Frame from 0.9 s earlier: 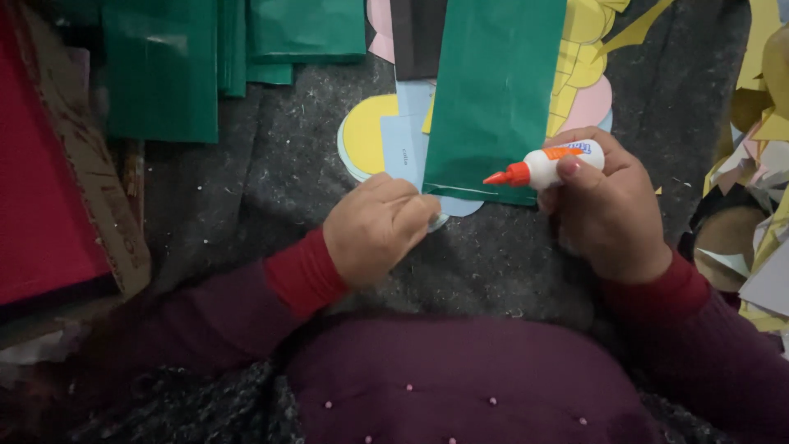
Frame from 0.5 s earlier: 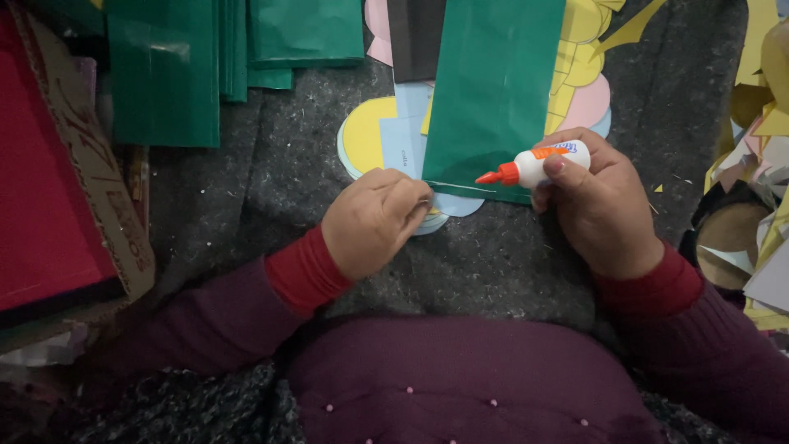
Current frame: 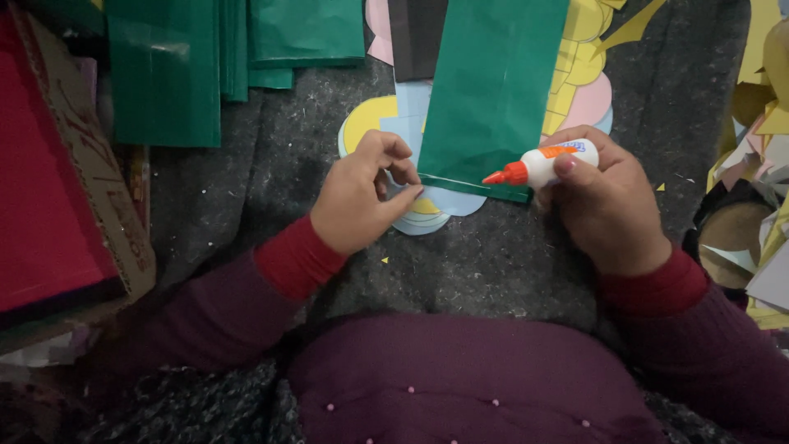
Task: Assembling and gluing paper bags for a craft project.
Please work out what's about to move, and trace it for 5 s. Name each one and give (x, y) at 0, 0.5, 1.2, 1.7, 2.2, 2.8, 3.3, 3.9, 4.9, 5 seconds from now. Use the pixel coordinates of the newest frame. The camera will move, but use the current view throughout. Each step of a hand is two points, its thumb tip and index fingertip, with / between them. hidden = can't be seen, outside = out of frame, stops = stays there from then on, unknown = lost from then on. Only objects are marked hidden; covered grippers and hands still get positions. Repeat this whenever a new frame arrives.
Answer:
white glue bottle with orange nozzle: (550, 163) (594, 156) (605, 137) (616, 139) (615, 141) (619, 146) stops
left hand: (414, 192)/(403, 155) (409, 179)/(404, 144) (402, 171)/(397, 143) (396, 182)/(397, 137) (403, 179)/(399, 138) (400, 174)/(401, 137) (405, 197)/(414, 167) (406, 202)/(412, 167) (416, 206)/(424, 170) (420, 209)/(432, 177)
right hand: (564, 164)/(545, 148) (605, 185)/(610, 128) (586, 165)/(625, 112) (599, 152)/(650, 100) (587, 160)/(671, 98) (538, 216)/(540, 198) (505, 210)/(504, 197) (509, 211)/(507, 196) stops

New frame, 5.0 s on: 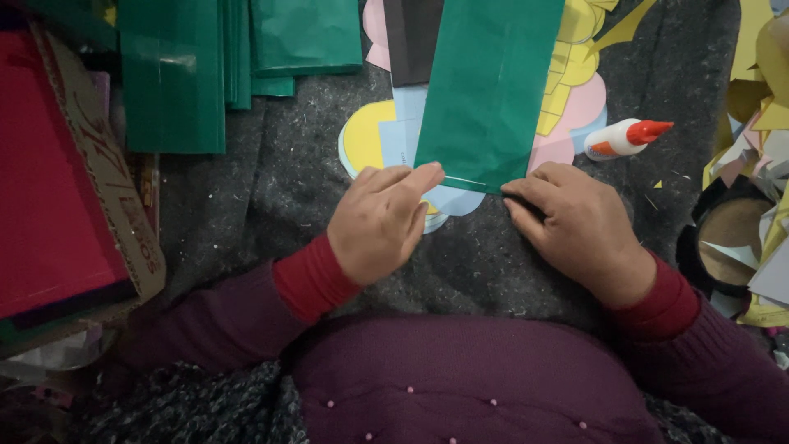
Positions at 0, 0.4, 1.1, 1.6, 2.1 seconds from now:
left hand: (423, 203)/(434, 170) (395, 175)/(388, 127) (408, 177)/(413, 163) (413, 185)/(421, 174) (413, 186)/(421, 175)
right hand: (516, 203)/(511, 189) (518, 197)/(511, 188) (538, 181)/(533, 176) (535, 209)/(525, 197) (537, 214)/(527, 199)

